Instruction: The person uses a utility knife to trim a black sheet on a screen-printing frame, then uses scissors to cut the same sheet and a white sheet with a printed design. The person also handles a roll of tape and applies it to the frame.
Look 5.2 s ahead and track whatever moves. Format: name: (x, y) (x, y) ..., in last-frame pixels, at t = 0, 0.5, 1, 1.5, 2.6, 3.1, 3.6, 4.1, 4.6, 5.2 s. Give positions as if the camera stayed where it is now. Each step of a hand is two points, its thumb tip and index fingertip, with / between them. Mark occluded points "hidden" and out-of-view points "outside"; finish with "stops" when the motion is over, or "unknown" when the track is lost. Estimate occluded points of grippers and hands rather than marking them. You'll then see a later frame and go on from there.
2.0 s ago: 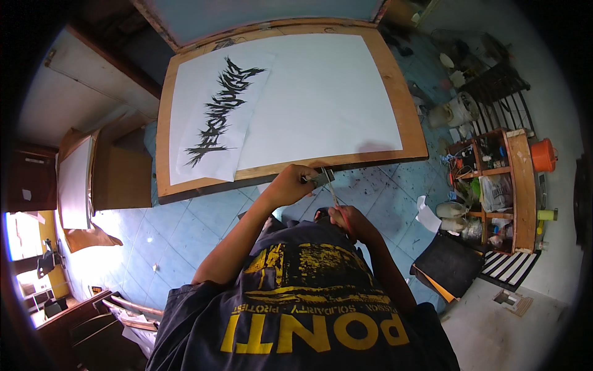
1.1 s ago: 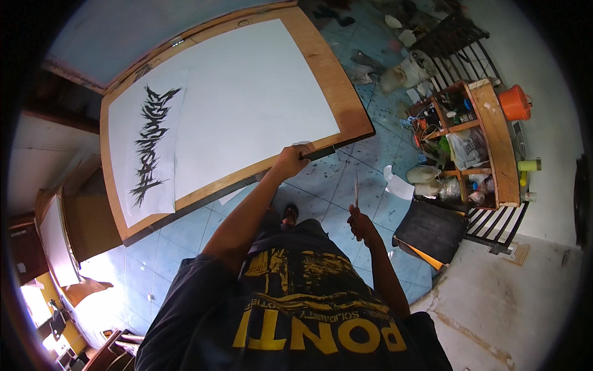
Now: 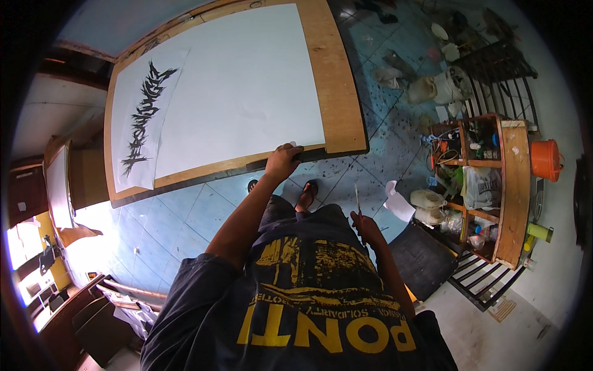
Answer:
red-handled scissors: (359, 210) (360, 203) (361, 200) (356, 194) (355, 192) (351, 197) (347, 202) (329, 190) (321, 180) (318, 182)
black strip: (289, 159) (288, 159) (281, 162) (281, 161) (276, 161) (275, 161) (280, 160) (282, 157) stops
left hand: (298, 162)/(302, 150) (300, 164)/(303, 151) (298, 165)/(302, 153) (296, 166)/(299, 152) (290, 164)/(293, 151) (283, 161)/(286, 152) (292, 163)/(297, 149) (294, 161)/(296, 149) stops
right hand: (352, 213)/(355, 229) (354, 208)/(356, 223) (352, 208)/(359, 218) (349, 203)/(356, 214) (350, 198)/(354, 209) (343, 200)/(351, 209) (338, 203)/(347, 214) (322, 190)/(323, 205) (315, 179)/(317, 199) (313, 179)/(316, 200)

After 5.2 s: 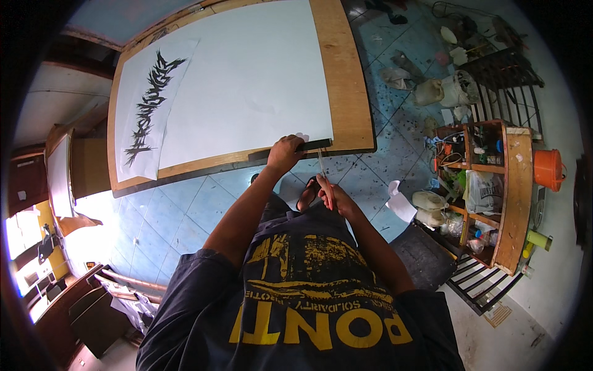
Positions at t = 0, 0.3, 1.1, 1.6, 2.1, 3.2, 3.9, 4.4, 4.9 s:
red-handled scissors: (324, 178) (323, 175) (319, 169) (317, 168) (318, 168) (317, 167) stops
black strip: (291, 148) (296, 149) (294, 150) (293, 150) (293, 150) (291, 151) (288, 152) (279, 162) (276, 166)
right hand: (320, 175)/(322, 196) (319, 172)/(320, 194) (312, 167)/(313, 187) (312, 167)/(313, 186) (313, 168)/(314, 187) (313, 166)/(313, 189) (316, 165)/(312, 188) (319, 159)/(309, 189) (318, 160)/(308, 190)

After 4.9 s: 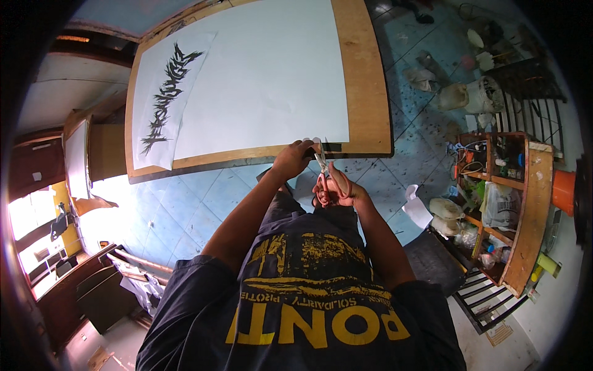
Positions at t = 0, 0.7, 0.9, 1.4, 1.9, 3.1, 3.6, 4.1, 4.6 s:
red-handled scissors: (325, 168) (272, 161) (213, 172) (155, 174) (152, 180) (147, 186) stops
black strip: (289, 164) (235, 184) (186, 192) (143, 192) (138, 177) (141, 175) stops
left hand: (309, 159)/(311, 142) (222, 198)/(216, 189) (172, 203)/(173, 199) (144, 188)/(148, 187) (138, 175)/(141, 177) (141, 172)/(144, 176) stops
right hand: (331, 161)/(319, 191) (256, 173)/(262, 178) (202, 181)/(208, 185) (150, 181)/(154, 184) (146, 183)/(155, 191) (143, 188)/(149, 201) (143, 190)/(148, 200) (143, 189)/(146, 199) (145, 193)/(147, 201)

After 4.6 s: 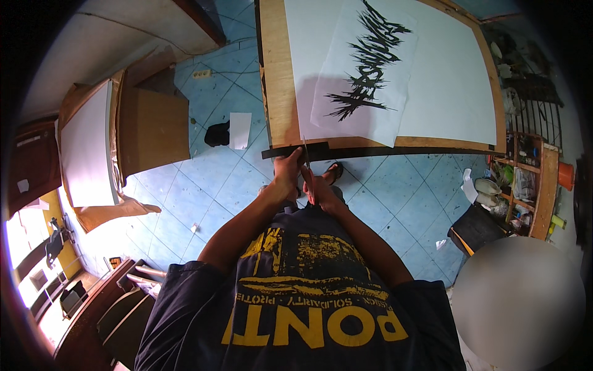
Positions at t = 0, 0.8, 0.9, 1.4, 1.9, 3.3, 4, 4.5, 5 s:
red-handled scissors: (309, 168) (309, 165) (312, 165) (317, 161) (313, 147) (261, 147) (262, 142) (258, 141) (257, 140)
black strip: (295, 150) (290, 151) (278, 152) (277, 147) (273, 130) (255, 93) (263, 114) stops
left hand: (299, 148)/(301, 151) (294, 150)/(297, 153) (294, 150)/(296, 154) (289, 149)/(291, 149) (273, 133)/(276, 139) (247, 95)/(252, 105) (257, 115)/(257, 128) (255, 115)/(252, 122) (254, 112)/(252, 119)
right hand: (301, 180)/(304, 192) (309, 165)/(307, 187) (312, 161)/(307, 185) (322, 159)/(307, 182) (293, 150)/(294, 154) (248, 150)/(247, 165) (250, 143)/(246, 161) (245, 143)/(247, 160) (246, 141)/(244, 160)

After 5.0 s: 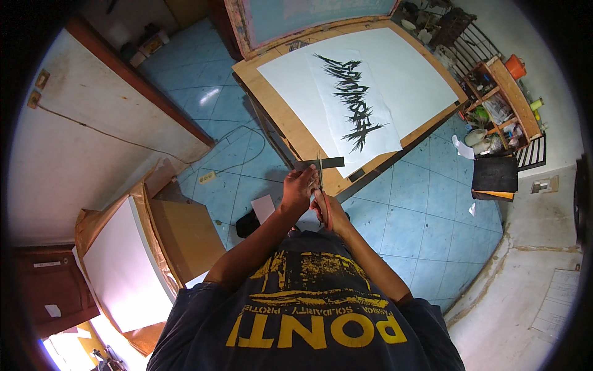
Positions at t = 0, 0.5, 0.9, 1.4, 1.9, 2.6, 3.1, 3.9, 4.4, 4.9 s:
red-handled scissors: (321, 187) (321, 187) (321, 188) (322, 189) (324, 192) (339, 224) (360, 286) outside hidden hidden
black strip: (320, 163) (319, 163) (318, 164) (320, 166) (322, 168) (326, 195) (352, 220) (347, 276) (362, 294) (379, 312)
left hand: (311, 166)/(312, 172) (310, 167)/(312, 174) (311, 167)/(312, 169) (312, 163)/(327, 161) (317, 165)/(327, 162) (330, 195)/(333, 191) (359, 219)/(363, 219) (352, 276)/(352, 276) (366, 293)/(364, 291) (384, 306)/(384, 307)
right hand: (316, 189)/(314, 210) (317, 188)/(315, 210) (316, 189)/(316, 212) (319, 189)/(318, 213) (320, 194)/(319, 216) (338, 223)/(327, 246) (367, 295)/(354, 294) outside outside (380, 344)/(382, 342)

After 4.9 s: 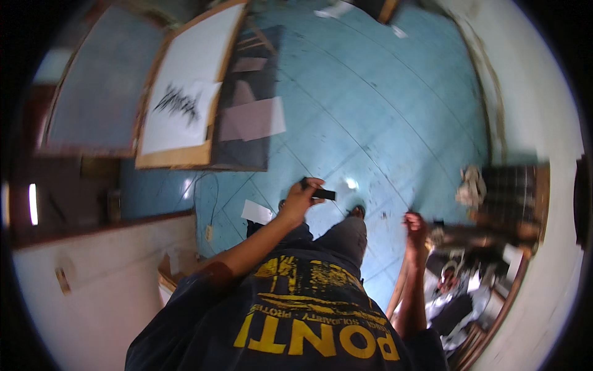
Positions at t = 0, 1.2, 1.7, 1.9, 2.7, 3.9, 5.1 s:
black strip: (322, 193) (215, 158) (190, 140) (172, 141) (156, 150) (159, 142) (154, 146)
left hand: (315, 183)/(322, 184) (200, 163)/(196, 158) (186, 151)/(188, 146) (170, 140)/(179, 137) (156, 149)/(162, 153) (153, 149)/(156, 147) (149, 150)/(152, 151)
right hand: (406, 222)/(407, 218) (221, 153)/(223, 159) (192, 140)/(195, 141) (173, 149)/(171, 144) (153, 145)/(157, 143) (162, 143)/(163, 142) (158, 146)/(159, 146)

